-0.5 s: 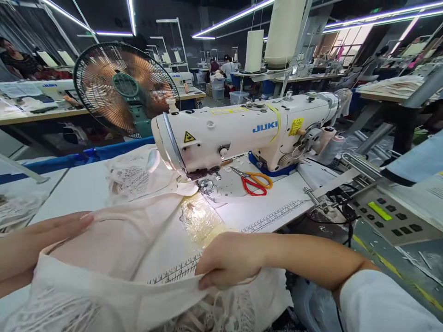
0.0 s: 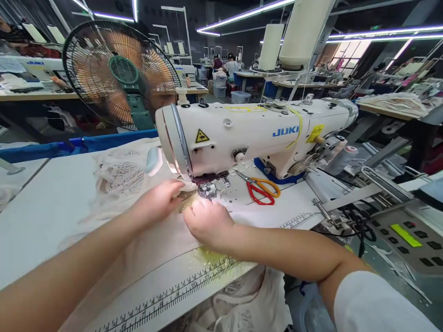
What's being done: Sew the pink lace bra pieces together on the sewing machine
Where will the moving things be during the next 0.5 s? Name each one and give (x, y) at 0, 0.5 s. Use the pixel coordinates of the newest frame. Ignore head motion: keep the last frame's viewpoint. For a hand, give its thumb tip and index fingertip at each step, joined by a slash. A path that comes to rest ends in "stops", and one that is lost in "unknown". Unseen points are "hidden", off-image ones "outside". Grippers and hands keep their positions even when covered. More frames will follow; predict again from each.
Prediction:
pale pink lace bra piece: (135, 251) (155, 234)
left hand: (178, 194)/(182, 188) (181, 185)/(180, 194)
right hand: (192, 217)/(191, 222) (190, 228)/(188, 225)

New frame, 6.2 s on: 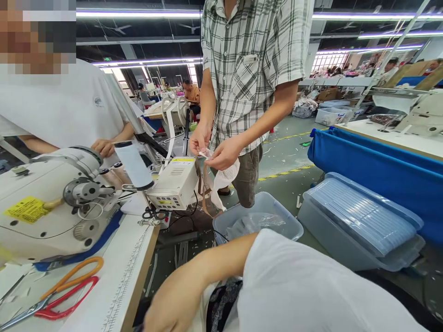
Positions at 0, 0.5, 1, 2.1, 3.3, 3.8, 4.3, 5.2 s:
lace bra with brown straps and bow: (220, 177) (220, 177) (222, 193) (226, 198) outside outside outside outside

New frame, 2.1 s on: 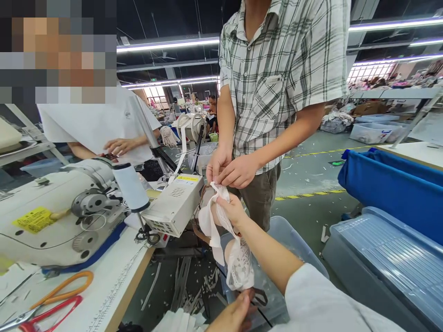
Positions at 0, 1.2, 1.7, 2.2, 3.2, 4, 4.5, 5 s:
lace bra with brown straps and bow: (225, 235) hidden hidden outside hidden outside outside outside
right hand: (215, 198)/(213, 199) outside outside outside outside outside outside outside

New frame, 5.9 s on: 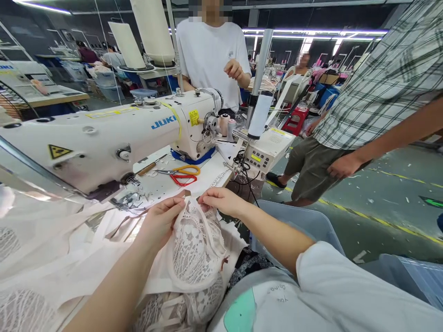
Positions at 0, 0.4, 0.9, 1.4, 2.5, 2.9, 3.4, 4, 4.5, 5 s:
lace bra with brown straps and bow: (196, 245) (213, 250) (263, 235) (282, 221) (289, 221) (283, 216) (230, 185) (220, 150) (209, 144) (209, 143)
left hand: (192, 204)/(187, 205) (209, 207)/(200, 206) (259, 189)/(244, 188) (280, 188)/(264, 185) (284, 190)/(273, 192) (277, 183)/(263, 183) (225, 124)/(207, 130) (223, 59)/(192, 78) (212, 53)/(185, 70) (211, 61)/(187, 71)
right hand: (200, 202)/(199, 205) (210, 206)/(216, 208) (249, 188)/(249, 190) (269, 182)/(268, 184) (276, 187)/(277, 190) (267, 185)/(267, 186) (202, 124)/(210, 132) (184, 66)/(196, 80) (172, 52)/(187, 73) (175, 54)/(188, 73)

